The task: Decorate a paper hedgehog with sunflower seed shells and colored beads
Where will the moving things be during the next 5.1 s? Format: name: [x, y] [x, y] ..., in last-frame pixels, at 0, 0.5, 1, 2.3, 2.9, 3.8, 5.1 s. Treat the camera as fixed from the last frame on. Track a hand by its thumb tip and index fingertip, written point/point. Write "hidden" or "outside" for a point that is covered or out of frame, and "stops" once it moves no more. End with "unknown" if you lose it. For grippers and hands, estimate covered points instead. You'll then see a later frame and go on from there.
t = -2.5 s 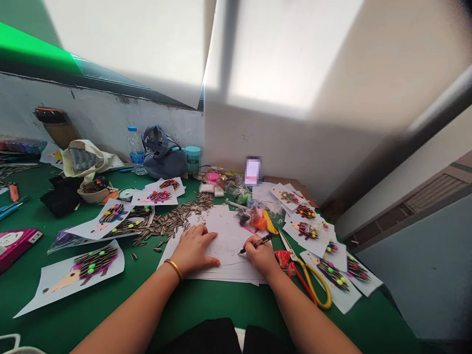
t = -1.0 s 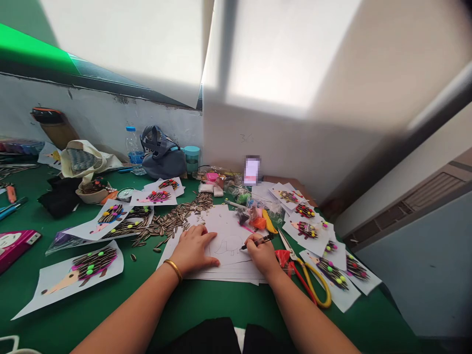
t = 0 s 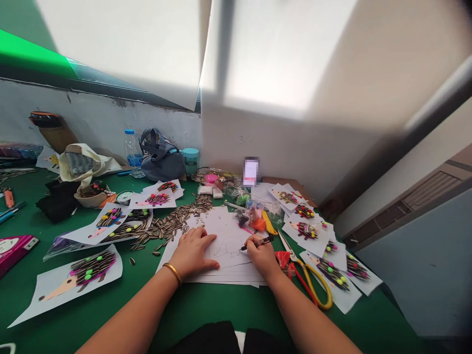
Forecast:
black pen: [256, 244] [253, 244] [242, 246] [253, 240] [238, 252] [239, 250] [260, 236]
left hand: [218, 267]/[217, 237] [218, 266]/[219, 238] [217, 267]/[220, 238] [217, 266]/[219, 237] [217, 263]/[217, 239] [216, 263]/[217, 238] [211, 256]/[216, 234]
right hand: [250, 242]/[246, 247] [243, 241]/[239, 238] [234, 245]/[229, 246] [244, 237]/[241, 231] [230, 252]/[225, 252] [232, 249]/[227, 250] [255, 231]/[251, 229]

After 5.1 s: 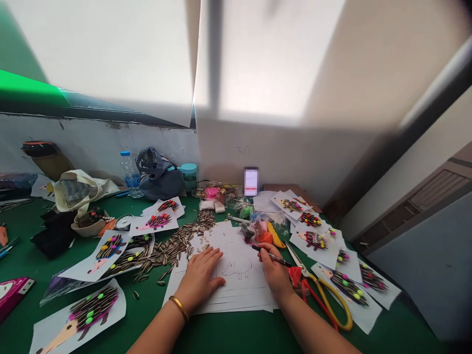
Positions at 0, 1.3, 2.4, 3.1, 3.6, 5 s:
black pen: [271, 256] [250, 266] [269, 294] stops
pink clay in clear wrapper: hidden hidden hidden hidden [248, 225] [263, 253]
bag of dark brown clay: [247, 234] [247, 234] [248, 233] [228, 229] stops
bag of orange clay: [265, 237] [265, 237] hidden [259, 237] hidden [246, 233]
left hand: [221, 280]/[223, 254] [225, 292]/[224, 256] [225, 289]/[224, 256] [227, 282]/[225, 260] [226, 283]/[225, 261] [223, 290]/[225, 259]
right hand: [264, 249]/[259, 246] [255, 256]/[252, 249] [255, 242]/[258, 219] [260, 228]/[262, 227] [250, 226]/[249, 224] [266, 258]/[267, 258]

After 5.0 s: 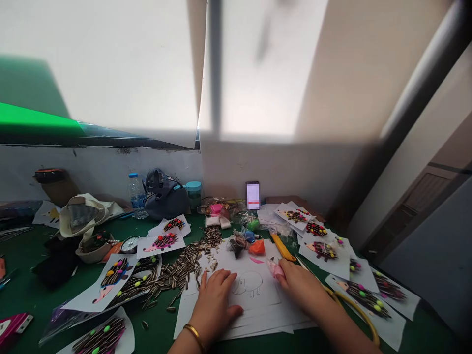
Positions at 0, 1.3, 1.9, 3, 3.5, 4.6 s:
pink clay in clear wrapper: [275, 267] [246, 275] [245, 280] [247, 282] stops
left hand: [238, 312]/[237, 277] [240, 275]/[247, 270] [235, 284]/[242, 278] [244, 287]/[245, 280] [241, 289]/[243, 287] [242, 289]/[244, 285]
right hand: [280, 273]/[280, 272] [255, 285]/[243, 265] [250, 289]/[242, 275] [252, 291]/[244, 276] [252, 292]/[243, 279] [251, 292]/[243, 281]

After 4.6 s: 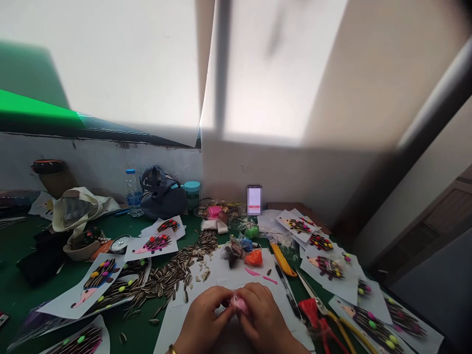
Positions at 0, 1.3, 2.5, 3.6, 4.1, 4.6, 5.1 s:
right hand: [244, 311]/[235, 298] [244, 314]/[236, 298] [244, 310]/[244, 313] [243, 309]/[243, 313] [237, 316]/[238, 293] [243, 305]/[237, 303] [241, 320]/[237, 296]

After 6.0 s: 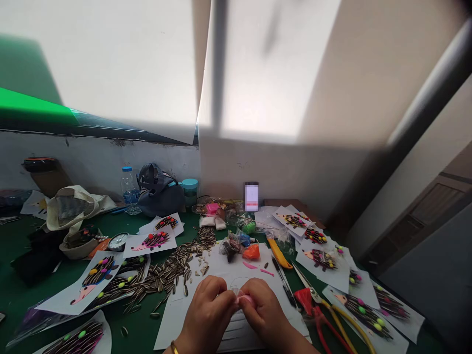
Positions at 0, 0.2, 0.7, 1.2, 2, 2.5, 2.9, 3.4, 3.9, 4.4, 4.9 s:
pink clay in clear wrapper: [240, 298] [241, 300] [241, 297] [241, 298] [244, 293] [243, 294] [243, 293] [245, 291] [242, 293] [245, 288] [272, 268]
left hand: [234, 298]/[233, 302] [236, 299]/[236, 298] [235, 298]/[238, 295] [233, 296]/[235, 301] [233, 297]/[240, 294] [234, 296]/[239, 294] [235, 298]/[236, 293] [231, 295]/[240, 285] [230, 292]/[232, 290] [230, 291]/[230, 288] [225, 282]/[227, 274]
right hand: [242, 298]/[242, 303] [242, 298]/[242, 303] [242, 297]/[242, 300] [241, 297]/[242, 301] [244, 293]/[242, 295] [243, 295]/[240, 294] [244, 295]/[240, 288] [244, 294]/[240, 286] [242, 297]/[238, 283] [245, 292]/[241, 278] [271, 264]/[266, 254]

